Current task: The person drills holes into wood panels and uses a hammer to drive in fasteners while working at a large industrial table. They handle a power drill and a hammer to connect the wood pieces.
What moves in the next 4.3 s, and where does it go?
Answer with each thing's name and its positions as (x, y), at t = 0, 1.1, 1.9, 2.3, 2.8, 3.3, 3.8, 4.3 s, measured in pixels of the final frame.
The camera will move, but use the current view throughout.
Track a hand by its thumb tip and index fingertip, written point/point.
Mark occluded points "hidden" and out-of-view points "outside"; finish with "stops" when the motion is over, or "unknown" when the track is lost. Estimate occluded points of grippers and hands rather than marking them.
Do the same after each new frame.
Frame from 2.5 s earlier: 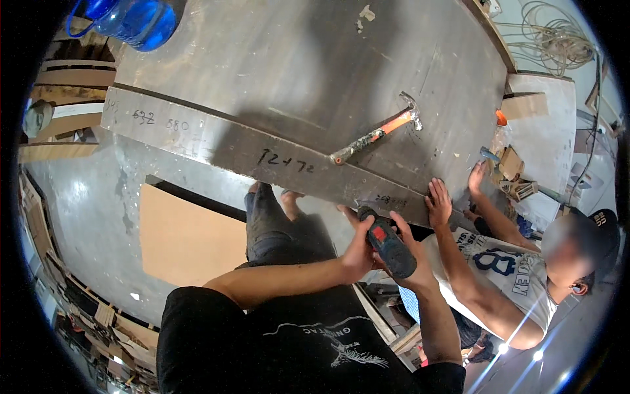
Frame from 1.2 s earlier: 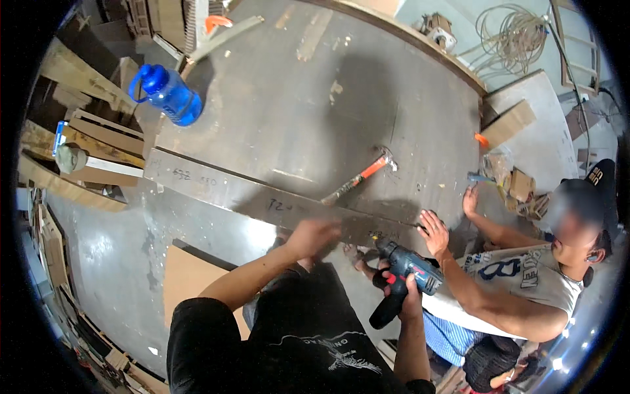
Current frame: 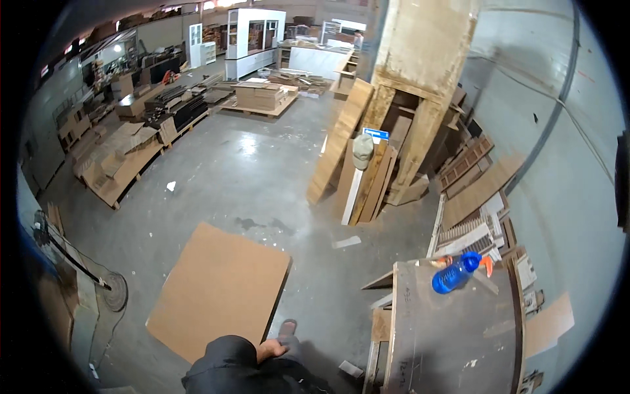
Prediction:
left hand: (292, 348)/(284, 345) (273, 297)/(270, 301) (264, 196)/(260, 202) (257, 143)/(254, 148) (273, 126)/(271, 129) (302, 78)/(301, 80) (323, 34)/(324, 32) (331, 34)/(333, 33)
right hand: outside (310, 273)/(312, 266) (294, 152)/(295, 154) (300, 137)/(301, 144) (306, 103)/(305, 107) (329, 109)/(328, 110) (335, 85)/(335, 87) (337, 78)/(337, 79)

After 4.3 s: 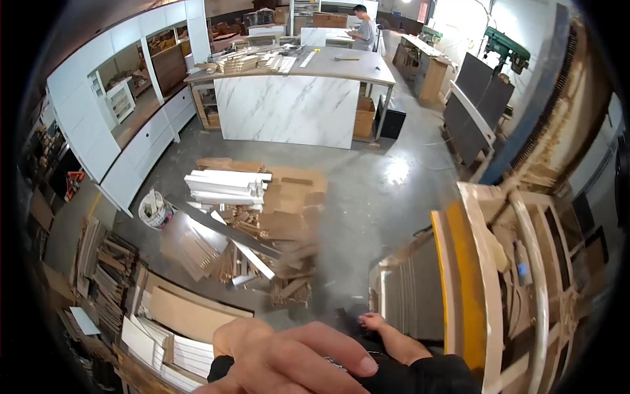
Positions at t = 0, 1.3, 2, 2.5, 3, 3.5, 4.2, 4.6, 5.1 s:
dark blue cordless drill with black chuck and thin bit: hidden hidden (278, 53) (278, 53) (277, 57) (287, 35) (319, 88) (348, 128) (336, 217)
left hand: outside/(323, 376) (330, 114)/(328, 118) (296, 71)/(294, 72) (285, 60)/(280, 58) (280, 63)/(274, 60) (288, 40)/(284, 41) (314, 94)/(314, 99) (347, 135)/(345, 143) (382, 230)/(383, 235)
right hand: (359, 315)/(358, 316) (380, 148)/(380, 150) (307, 68)/(307, 68) (307, 72)/(309, 71) (306, 74)/(309, 72) (307, 73)/(309, 72) (326, 94)/(310, 96) (349, 134)/(343, 143) (330, 221)/(336, 228)

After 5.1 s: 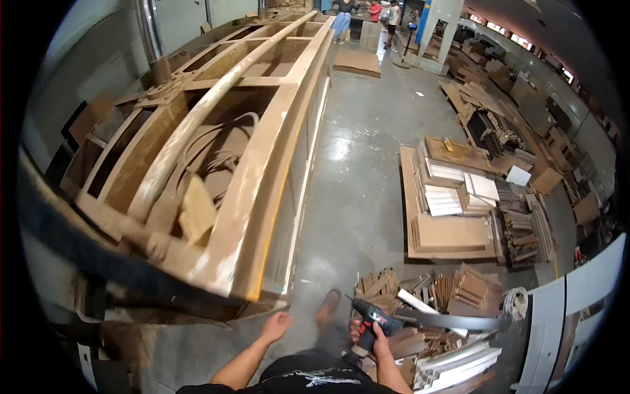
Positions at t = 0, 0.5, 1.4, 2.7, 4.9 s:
dark blue cordless drill with black chuck and thin bit: (373, 321) (380, 137) (394, 63) (354, 23) (320, 13)
left hand: (291, 322)/(287, 319) (303, 288)/(303, 293) (348, 126)/(347, 131) (346, 27)/(348, 28) (311, 17)/(313, 19)
right hand: (373, 322)/(362, 320) (386, 143)/(373, 151) (396, 68)/(392, 73) (353, 26)/(352, 27) (321, 14)/(320, 16)

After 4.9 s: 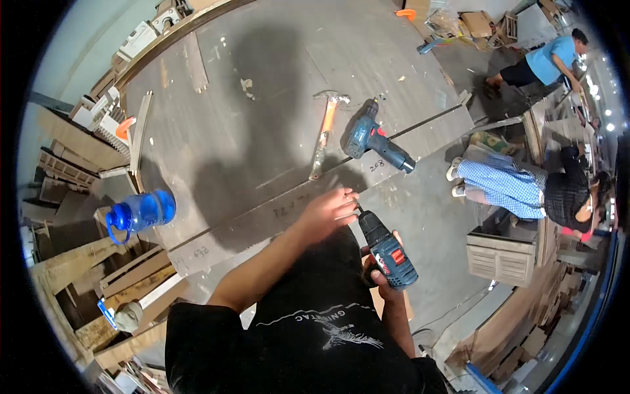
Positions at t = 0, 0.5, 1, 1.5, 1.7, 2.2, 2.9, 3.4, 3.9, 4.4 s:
dark blue cordless drill with black chuck and thin bit: (387, 252) (403, 242) (401, 231) (397, 211) (395, 203) (393, 203) (394, 203) (395, 205) (395, 205) (391, 201)
left hand: (337, 188)/(347, 192) (357, 183)/(362, 188) (366, 192)/(376, 196) (368, 191)/(388, 196) (375, 188)/(404, 199) (376, 188)/(403, 196) (378, 190)/(405, 198) (378, 194)/(400, 202) (378, 192)/(400, 203) (379, 188)/(396, 196)
right hand: (371, 271)/(393, 232) (389, 263)/(404, 222) (386, 247)/(402, 213) (387, 227)/(394, 189) (384, 221)/(390, 182) (383, 225)/(388, 182) (388, 221)/(390, 181) (388, 228)/(392, 191) (386, 227)/(392, 195) (386, 223)/(386, 178)

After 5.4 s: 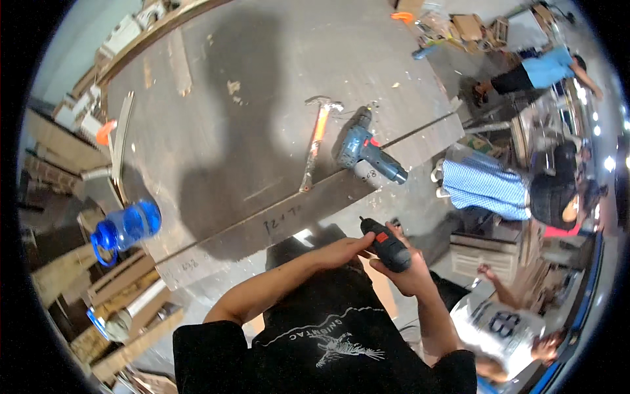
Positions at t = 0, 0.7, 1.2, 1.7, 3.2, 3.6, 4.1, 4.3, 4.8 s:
dark blue cordless drill with black chuck and thin bit: (386, 246) (365, 262) (371, 258) (371, 260) (272, 302) stops
left hand: (367, 232)/(375, 245) (349, 200)/(350, 193) (344, 206)/(347, 194) (346, 203)/(346, 193) (335, 195)/(337, 171) (333, 197)/(335, 168) (332, 202)/(328, 172) (326, 198)/(321, 166) (324, 198)/(318, 165)
right hand: (373, 266)/(391, 225) (358, 278)/(379, 253) (360, 273)/(379, 242) (361, 274)/(380, 243) (282, 304)/(269, 298) (283, 305)/(269, 301) (283, 305)/(269, 301) (282, 304)/(268, 300) (282, 297)/(269, 295)

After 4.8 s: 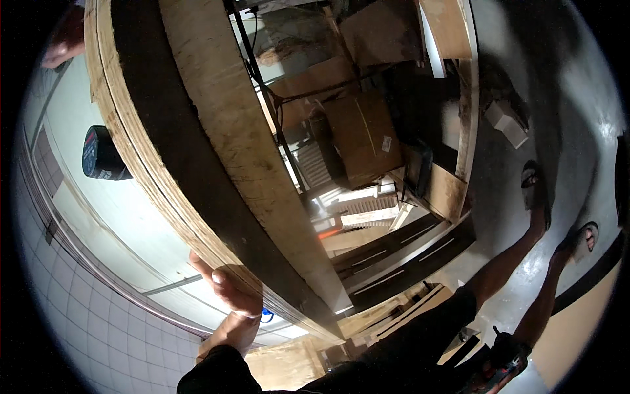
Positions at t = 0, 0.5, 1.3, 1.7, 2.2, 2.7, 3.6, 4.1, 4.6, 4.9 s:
dark blue cordless drill with black chuck and thin bit: (500, 365) (501, 364) (509, 353) (510, 350) (506, 356) (490, 369) outside outside (172, 357) (147, 331)
left hand: (201, 271)/(185, 243) (201, 274)/(184, 245) (216, 275)/(199, 243) (217, 277)/(196, 245) (240, 271)/(210, 227) (263, 247)/(227, 215) (241, 256)/(222, 224) (241, 251)/(227, 221) (224, 250)/(208, 222) (225, 255)/(207, 228)
right hand: (521, 353)/(502, 349) (523, 347)/(502, 345) (525, 334)/(503, 335) (527, 327)/(505, 329) (528, 337)/(507, 335) (522, 360)/(504, 353) outside outside (204, 370)/(154, 327) (176, 354)/(144, 315)

